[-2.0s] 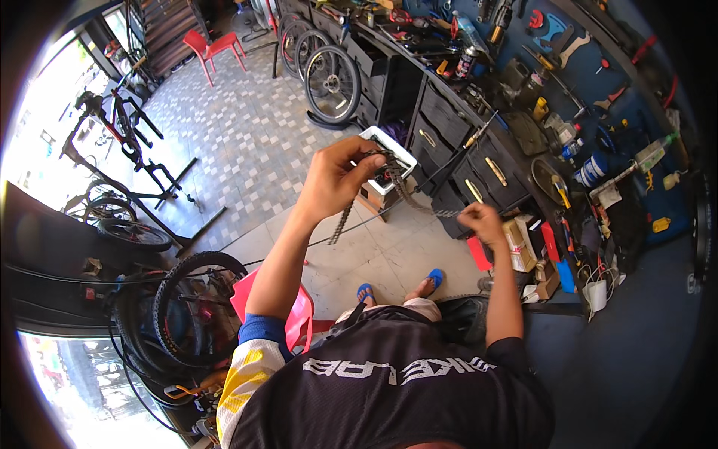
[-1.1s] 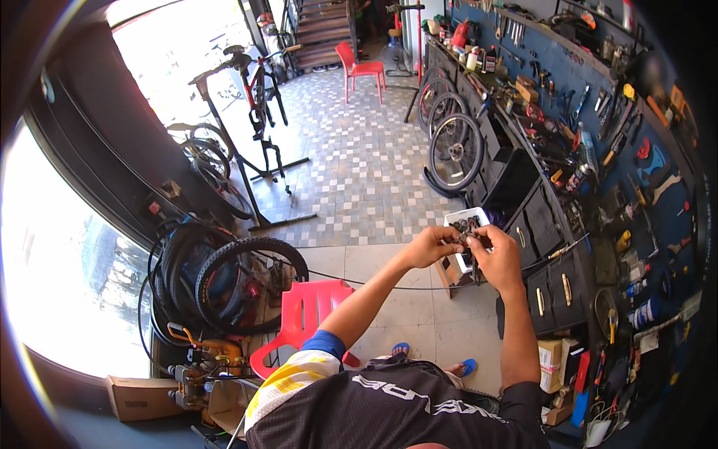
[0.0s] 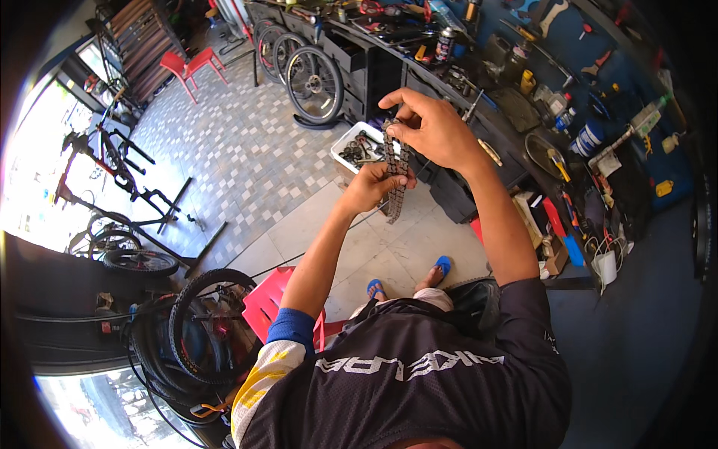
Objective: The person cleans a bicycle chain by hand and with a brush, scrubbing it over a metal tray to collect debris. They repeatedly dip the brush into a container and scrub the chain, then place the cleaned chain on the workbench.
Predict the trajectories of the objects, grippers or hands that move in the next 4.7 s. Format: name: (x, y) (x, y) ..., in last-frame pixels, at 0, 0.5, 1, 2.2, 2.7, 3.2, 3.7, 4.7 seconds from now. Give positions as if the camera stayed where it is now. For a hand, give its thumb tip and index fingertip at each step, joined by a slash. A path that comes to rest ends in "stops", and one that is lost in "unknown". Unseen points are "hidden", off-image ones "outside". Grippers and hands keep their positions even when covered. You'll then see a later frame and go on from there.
bicycle chain: (396, 168) (445, 157) (512, 140) (544, 107) (543, 94) (554, 106) (556, 125) (532, 144)
left hand: (405, 181)/(412, 177) (446, 177)/(449, 176) (501, 168)/(502, 164) (538, 110)/(537, 107) (538, 101)/(534, 100) (548, 113)/(548, 108) (554, 137)/(551, 139) (535, 134)/(535, 138)
right hand: (393, 129)/(388, 109) (461, 136)/(432, 98) (534, 116)/(522, 82) (547, 109)/(549, 110) (545, 92)/(546, 94) (557, 107)/(558, 104) (562, 123)/(563, 120) (559, 162)/(565, 157)

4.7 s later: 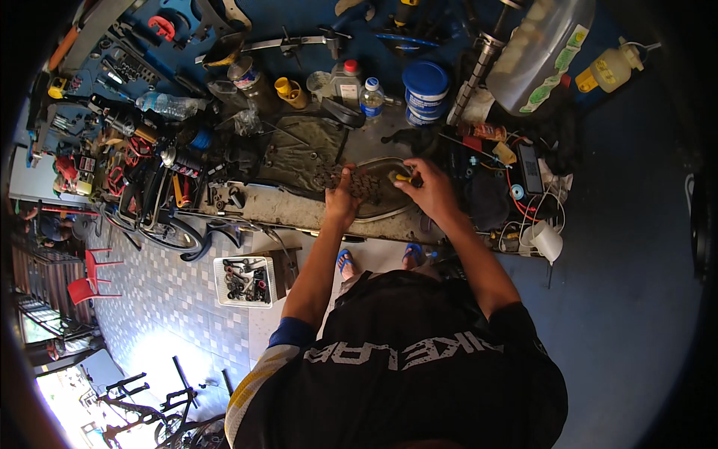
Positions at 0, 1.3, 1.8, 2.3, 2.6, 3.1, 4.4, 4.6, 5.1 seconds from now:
bicycle chain: (351, 182) (336, 166) (346, 167) (331, 168) (340, 169) (336, 155) (360, 169) (361, 167) (355, 167)
yellow-handled brush: (406, 178) (390, 177) (412, 188) (410, 188) (393, 165) (385, 175) (394, 177) (390, 178) (395, 173)
left hand: (346, 168)/(352, 165) (341, 154)/(348, 153) (336, 151)/(348, 151) (311, 155)/(333, 153) (306, 157)/(347, 157) (311, 145)/(350, 149) (369, 174)/(365, 161) (368, 171)/(361, 158) (364, 170)/(366, 162)
right hand: (399, 184)/(405, 167) (378, 177)/(381, 175) (398, 188)/(402, 183) (403, 191)/(405, 180) (383, 159)/(382, 164) (364, 169)/(371, 172) (378, 168)/(384, 167) (375, 167)/(381, 164) (381, 159)/(387, 158)

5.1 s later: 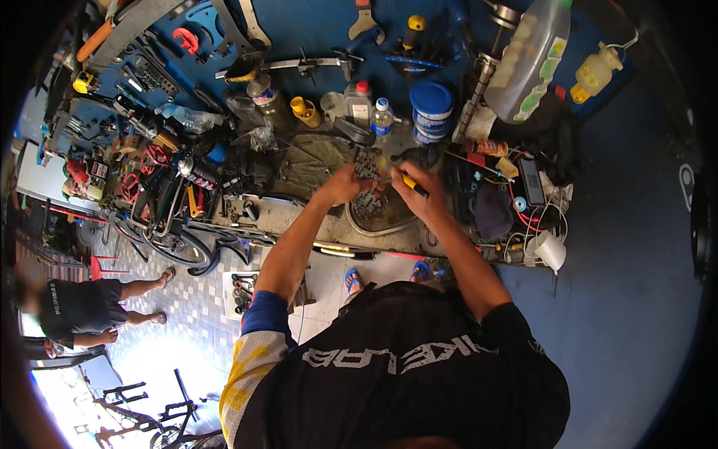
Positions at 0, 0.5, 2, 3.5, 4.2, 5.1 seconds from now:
bicycle chain: (367, 182) (371, 182) (357, 156) (363, 165) (349, 178) (345, 181)
yellow-handled brush: (406, 180) (403, 175) (404, 221) (404, 221) (413, 199) (392, 188)
left hand: (376, 184)/(377, 177) (375, 186)/(375, 176) (387, 177)/(353, 148) (370, 162)/(374, 157) (341, 161)/(355, 157) (347, 169)/(356, 164)
right hand: (392, 173)/(398, 172) (388, 174)/(394, 174) (359, 163)/(372, 156) (392, 173)/(378, 156) (417, 215)/(405, 200) (381, 187)/(386, 183)

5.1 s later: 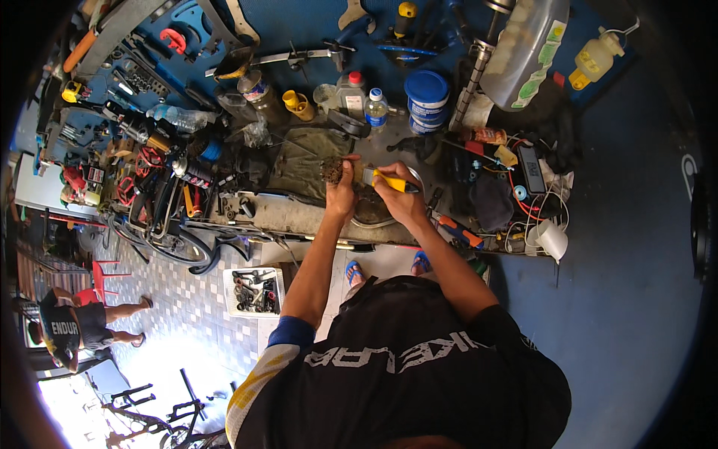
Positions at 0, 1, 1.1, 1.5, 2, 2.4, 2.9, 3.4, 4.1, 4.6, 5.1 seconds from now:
bicycle chain: (342, 174) (358, 174) (355, 175) (354, 175) (347, 181) (346, 174) (357, 175) (350, 175) (349, 172) (356, 169) (352, 178)
yellow-handled brush: (389, 182) (417, 193) (407, 191) (398, 192) (416, 199) (398, 176) (420, 183) (427, 194) (417, 184) (414, 189) (431, 191)
right hand: (379, 179)/(385, 174) (398, 194)/(404, 188) (392, 195)/(396, 186) (388, 198)/(393, 188) (411, 205)/(421, 196) (387, 175)/(389, 180) (404, 188)/(406, 184) (412, 198)/(414, 189) (397, 183)/(400, 190) (393, 188)/(398, 193) (411, 190)/(414, 193)

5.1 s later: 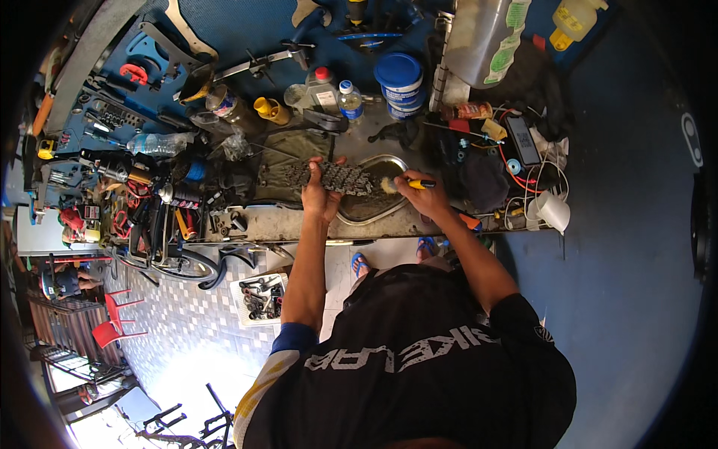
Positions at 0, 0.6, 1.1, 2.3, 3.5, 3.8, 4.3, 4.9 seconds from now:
bicycle chain: (333, 177) (334, 179) (325, 170) (333, 178) (338, 169) stops
yellow-handled brush: (409, 184) (398, 172) (355, 163) (377, 175) (395, 195) (382, 197) (391, 204) (401, 188)
left hand: (311, 162)/(323, 158) (291, 163)/(334, 156) (298, 157)/(339, 156) (323, 151)/(340, 152) (339, 142)/(346, 150) (334, 135)/(344, 141) (324, 134)/(335, 139) (327, 139)/(338, 142)
right hand: (396, 180)/(400, 181) (386, 168)/(389, 171) (343, 155)/(342, 166) (364, 171)/(373, 176) (379, 189)/(382, 191) (369, 193)/(373, 190) (385, 203)/(388, 197) (388, 178)/(388, 183)

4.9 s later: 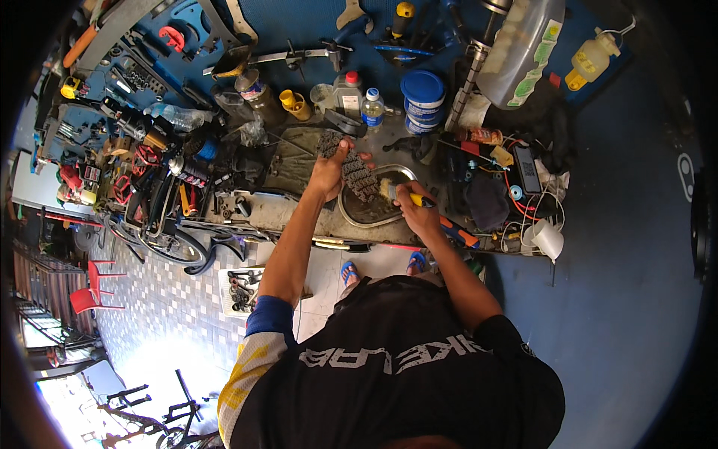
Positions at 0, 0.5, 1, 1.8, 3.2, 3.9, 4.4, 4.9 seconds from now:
bicycle chain: (351, 167) (348, 170) (367, 184) (367, 180) (348, 160) (359, 166) (372, 181) (346, 160)
yellow-handled brush: (408, 196) (411, 201) (399, 164) (402, 168) (390, 202) stops
left hand: (345, 140)/(354, 145) (348, 143)/(353, 147) (376, 169)/(363, 159) (376, 173)/(372, 163) (358, 159)/(361, 155) (357, 174)/(354, 167) (364, 187)/(366, 179) (344, 166)/(366, 180)
right hand: (396, 185)/(395, 191) (404, 199)/(410, 196) (379, 157)/(381, 155) (386, 160)/(389, 158) (395, 207)/(389, 189) (372, 177)/(377, 170) (384, 180)/(389, 172) (358, 157)/(366, 150)

